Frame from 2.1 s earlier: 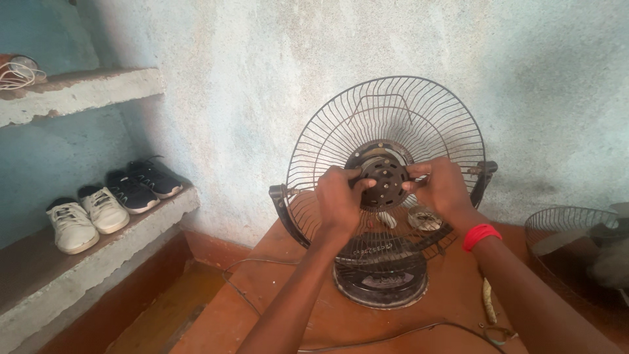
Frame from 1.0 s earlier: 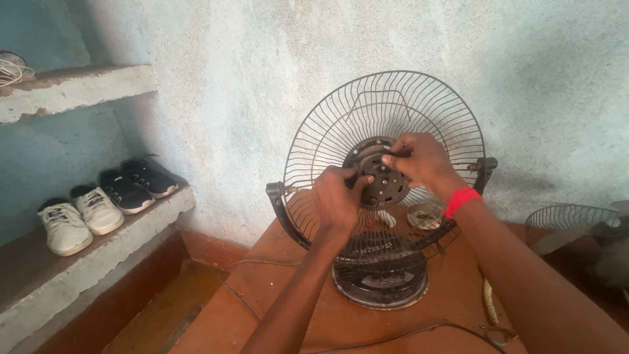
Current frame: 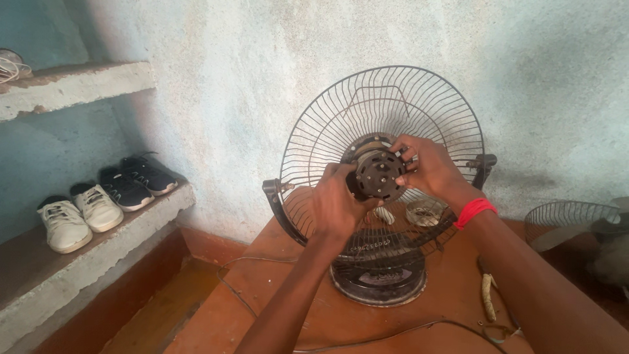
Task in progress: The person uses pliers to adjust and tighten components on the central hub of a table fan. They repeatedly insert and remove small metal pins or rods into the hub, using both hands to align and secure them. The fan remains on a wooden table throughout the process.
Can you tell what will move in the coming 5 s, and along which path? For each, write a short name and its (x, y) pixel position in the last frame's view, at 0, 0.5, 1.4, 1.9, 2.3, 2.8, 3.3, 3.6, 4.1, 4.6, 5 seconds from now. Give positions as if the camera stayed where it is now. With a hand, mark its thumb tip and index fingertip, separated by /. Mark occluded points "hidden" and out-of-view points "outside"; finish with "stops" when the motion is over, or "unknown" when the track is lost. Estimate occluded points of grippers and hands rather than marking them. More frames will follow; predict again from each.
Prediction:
left hand: (381, 206)/(352, 169) (380, 205)/(353, 168) (379, 207)/(364, 174) (373, 204)/(362, 187) (369, 205)/(359, 190) (371, 207)/(360, 193) (375, 205)/(361, 192) (356, 214)/(354, 198) (324, 236)/(293, 213) (318, 252)/(290, 220) (319, 239)/(289, 222)
right hand: (400, 183)/(392, 154) (406, 182)/(393, 157) (404, 180)/(386, 149) (402, 175)/(379, 150) (400, 183)/(378, 152) (407, 193)/(379, 158) (398, 188)/(381, 156) (429, 167)/(432, 125) (462, 194)/(467, 155) (462, 211)/(478, 159) (457, 208)/(480, 173)

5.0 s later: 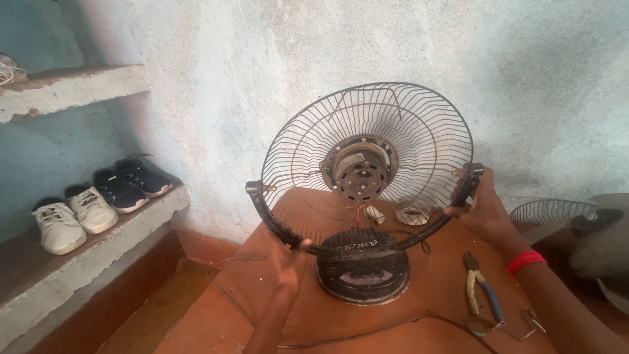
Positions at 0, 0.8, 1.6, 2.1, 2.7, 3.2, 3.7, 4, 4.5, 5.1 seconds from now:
black table fan with wire guard: (361, 186) (368, 180) (371, 181) (375, 181) (383, 181) (390, 181) stops
left hand: (310, 241)/(280, 224) (326, 213)/(297, 200) (356, 175)/(350, 172) (358, 167)/(349, 159) (383, 159)/(364, 141) (378, 153)/(376, 136) (378, 153)/(383, 136) (382, 155)/(378, 138) (384, 166)/(376, 141) (385, 168)/(378, 142)
right hand: (444, 209)/(466, 175) (442, 232)/(474, 207) (424, 244)/(461, 224) (415, 252)/(448, 233) (409, 260)/(424, 242) (384, 261)/(395, 241) (406, 249)/(404, 235) (432, 182)/(445, 150) (419, 188)/(422, 147) (421, 186)/(426, 144)

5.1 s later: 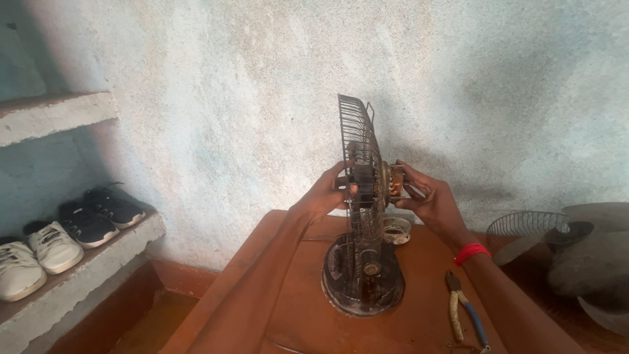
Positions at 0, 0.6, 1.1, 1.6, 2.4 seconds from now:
black table fan with wire guard: (366, 201) (367, 202) (365, 204) (355, 204) (350, 198)
left hand: (361, 188)/(354, 162) (330, 153)/(329, 152) (367, 153)/(359, 132) (326, 147)/(323, 130) (298, 140)/(297, 122)
right hand: (397, 204)/(400, 163) (393, 208)/(400, 172) (390, 209)/(403, 173) (381, 212)/(398, 176) (359, 216)/(381, 183)

